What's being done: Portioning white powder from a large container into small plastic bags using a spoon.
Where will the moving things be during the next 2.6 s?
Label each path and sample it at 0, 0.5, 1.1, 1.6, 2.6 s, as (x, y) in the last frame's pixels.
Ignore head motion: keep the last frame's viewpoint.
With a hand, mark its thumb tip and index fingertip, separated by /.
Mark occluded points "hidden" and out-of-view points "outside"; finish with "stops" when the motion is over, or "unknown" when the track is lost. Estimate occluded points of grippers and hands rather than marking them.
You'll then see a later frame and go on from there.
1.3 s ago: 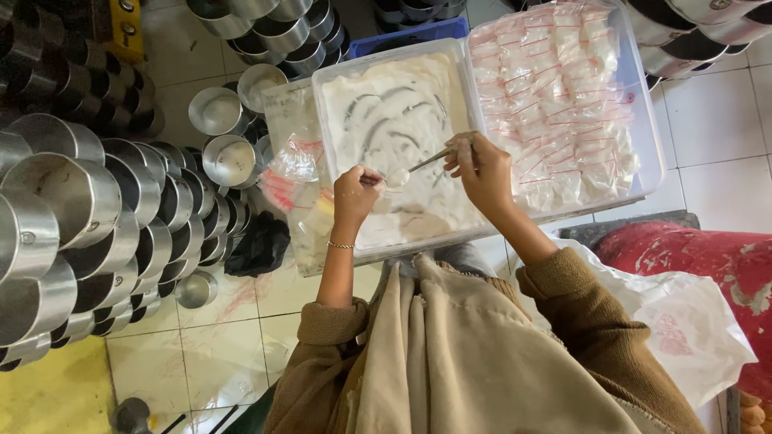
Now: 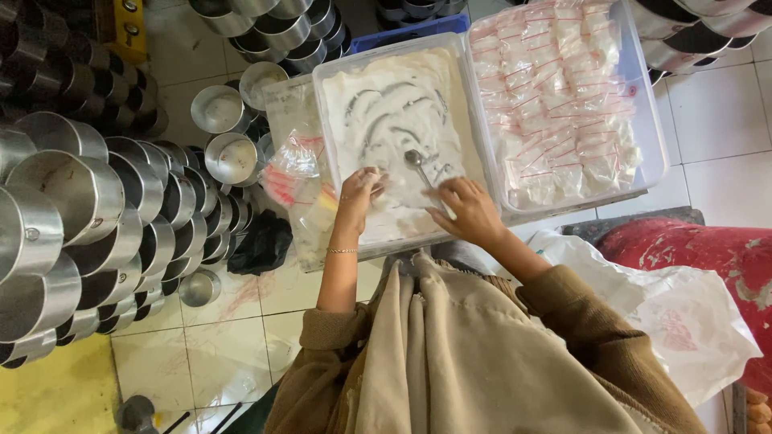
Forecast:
small clear zip bag: (382, 182) (409, 192) (439, 180) (459, 172) (565, 100)
left hand: (375, 175)/(379, 172) (396, 185)/(400, 183) (436, 178)/(436, 174) (444, 169)/(441, 162) (553, 98)/(550, 93)
right hand: (429, 213)/(423, 197) (421, 194)/(423, 180) (454, 174)/(456, 168) (476, 161)/(475, 161) (581, 94)/(581, 91)

